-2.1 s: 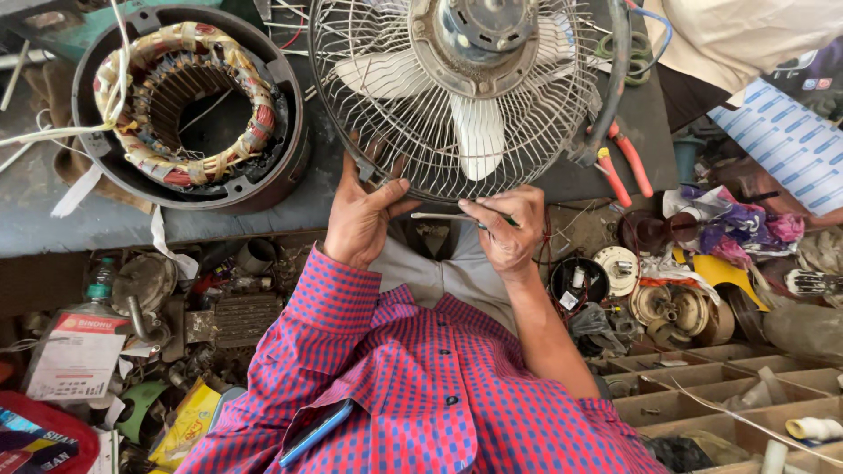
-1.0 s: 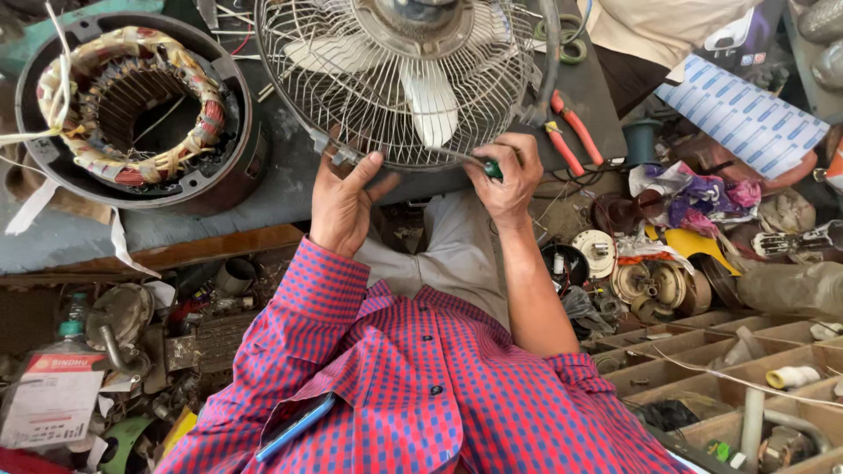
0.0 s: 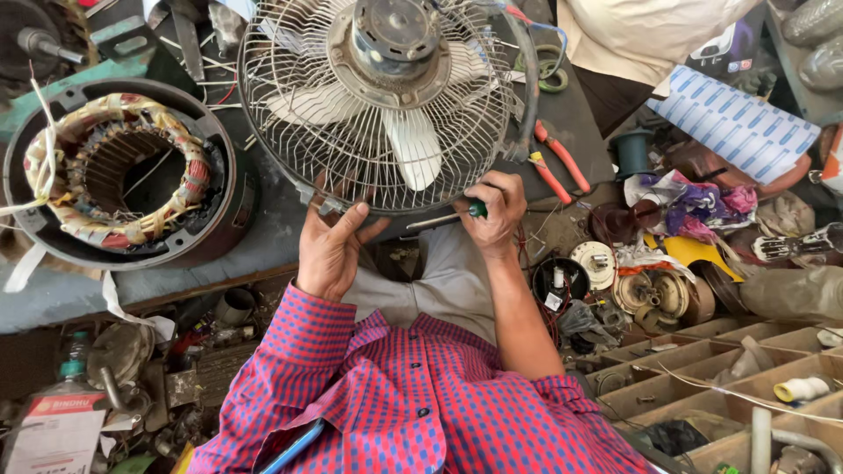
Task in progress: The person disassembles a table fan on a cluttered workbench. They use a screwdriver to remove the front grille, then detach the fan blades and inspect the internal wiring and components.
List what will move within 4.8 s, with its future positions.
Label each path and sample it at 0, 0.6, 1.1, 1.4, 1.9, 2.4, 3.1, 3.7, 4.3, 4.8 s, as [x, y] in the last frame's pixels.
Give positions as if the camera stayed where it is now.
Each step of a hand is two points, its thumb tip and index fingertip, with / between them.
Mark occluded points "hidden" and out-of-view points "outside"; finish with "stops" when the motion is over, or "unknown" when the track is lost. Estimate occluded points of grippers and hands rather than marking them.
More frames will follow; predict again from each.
green-handled screwdriver: [464, 213] [469, 207] [471, 213] [470, 211] [472, 213] [484, 212] [493, 214] [479, 200] [447, 184] [425, 255]
left hand: [361, 209]/[327, 171] [364, 206]/[330, 167] [362, 206]/[331, 166] [364, 207]/[334, 166] [381, 215]/[329, 165] [379, 216]/[331, 168] [377, 212]/[341, 169] [373, 209]/[345, 168] [374, 210]/[351, 169] [376, 209]/[327, 161]
right hand: [447, 195]/[472, 189] [454, 191]/[480, 187] [447, 196]/[478, 186] [446, 200]/[476, 185] [445, 208]/[478, 187] [454, 210]/[487, 194] [506, 222]/[495, 204] [486, 208]/[475, 192] [447, 187]/[449, 171] [436, 273]/[421, 248]

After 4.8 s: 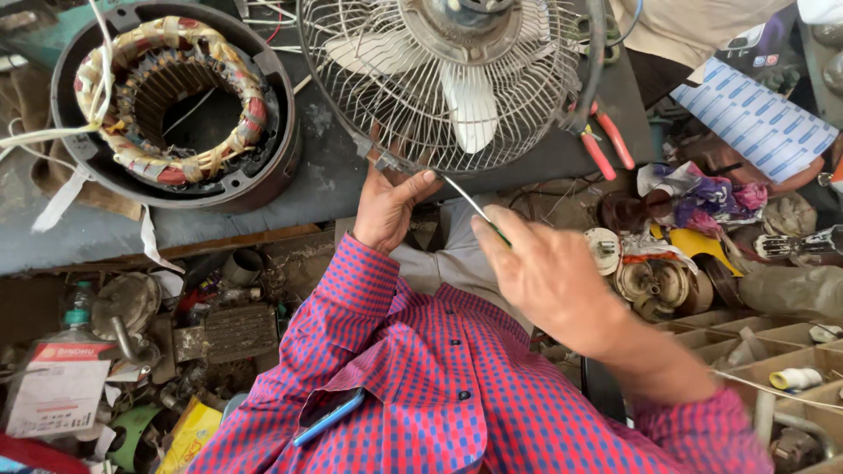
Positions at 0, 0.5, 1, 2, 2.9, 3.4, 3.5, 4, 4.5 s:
green-handled screwdriver: [490, 222] [466, 224] [516, 218] [511, 91] outside outside outside outside [737, 37]
table fan with white blades: [461, 29] [472, 29] [485, 22] [490, 18] outside outside outside outside outside
round wire front grille: hidden hidden hidden hidden [499, 57] [501, 22] [501, 21] [530, 35] [547, 70]
grey grille rim ring: [432, 170] [422, 164] [421, 161] [422, 158] [435, 177] [437, 173] [434, 172] [395, 101] [325, 62]
left hand: [427, 176]/[377, 124] [397, 149]/[365, 117] [387, 154]/[355, 114] [399, 152]/[366, 114] [388, 152]/[368, 121] [387, 145]/[367, 110] [381, 141]/[363, 106] [334, 28]/[336, 1] outside
right hand: [500, 241]/[486, 215] [466, 252]/[459, 225] [521, 232]/[524, 219] [450, 175]/[476, 107] [526, 48]/[529, 6] outside outside outside outside

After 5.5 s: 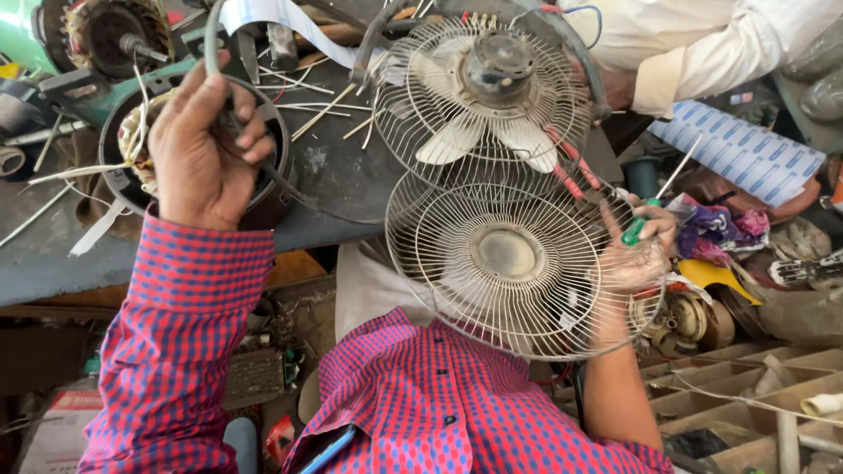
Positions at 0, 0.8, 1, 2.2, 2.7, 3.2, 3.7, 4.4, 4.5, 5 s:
green-handled screwdriver: [653, 201] [704, 258] [762, 304] hidden hidden [468, 128] [498, 101] [508, 86] stops
table fan with white blades: [494, 82] [494, 82] [494, 82] [494, 82] [494, 82] [494, 82] [489, 76] [503, 66] stops
round wire front grille: [508, 255] [540, 312] [581, 319] outside outside stops
grey grille rim ring: [283, 184] [265, 175] [270, 175] [267, 295] [287, 296] [290, 297] [284, 305] outside hidden outside
left hand: [206, 76]/[224, 56] [148, 27]/[159, 64] [220, 29]/[224, 48] [220, 265]/[204, 208] [231, 272]/[206, 204] [218, 276]/[198, 208] [185, 288]/[183, 210] outside outside outside
right hand: [658, 236]/[643, 231] [753, 295]/[708, 287] [764, 299]/[719, 293] outside [363, 28]/[365, 23] [457, 232]/[443, 151] [477, 199]/[461, 140] [483, 190]/[467, 131] stops

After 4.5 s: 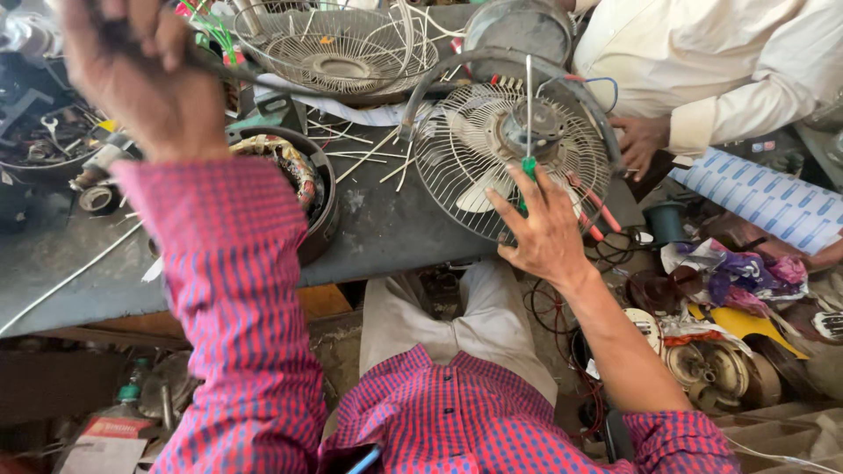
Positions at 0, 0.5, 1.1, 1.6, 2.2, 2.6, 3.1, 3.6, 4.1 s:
green-handled screwdriver: [529, 157] [525, 153] [499, 173] [489, 180] [527, 134] [487, 105] [443, 75] [401, 45] [401, 45]
table fan with white blades: [527, 137] [531, 132] [523, 145] [517, 149] [521, 154] [521, 150] [524, 147] [517, 148] [508, 148]
grey grille rim ring: hidden [346, 51] [469, 38] stops
left hand: outside/[104, 17] [234, 17]/[237, 23] [293, 48]/[223, 15] [501, 189]/[514, 159] [485, 131]/[498, 118] [360, 28]/[359, 35] [370, 55]/[347, 50] [462, 151]/[465, 114] [488, 257]/[534, 223]
right hand: [504, 243]/[490, 190] [505, 244]/[487, 191] [503, 252]/[485, 199] [494, 250]/[481, 218] [495, 253]/[471, 222] [495, 251]/[469, 219] [484, 263]/[467, 222] [565, 458]/[525, 441] [579, 269]/[575, 246]

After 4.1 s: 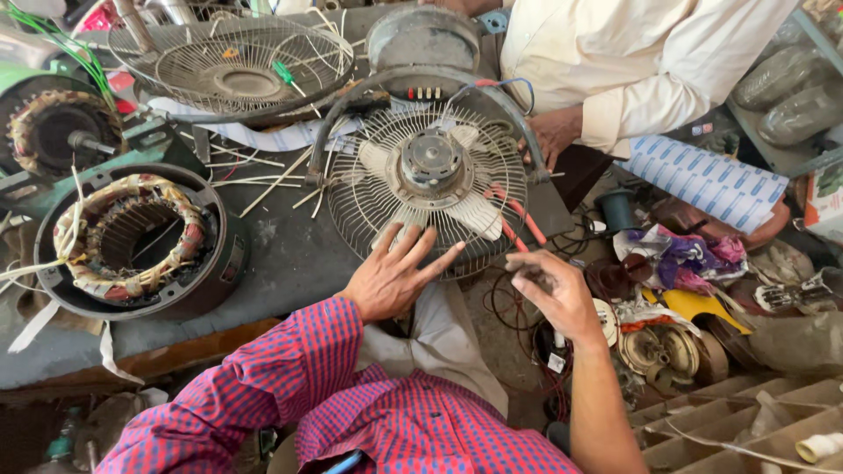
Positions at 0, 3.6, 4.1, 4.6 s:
table fan with white blades: [429, 166] [519, 38] [515, 47] [516, 52]
right hand: [514, 282]/[508, 258] [478, 96]/[518, 85] [477, 104]/[515, 90] [478, 110]/[519, 94]

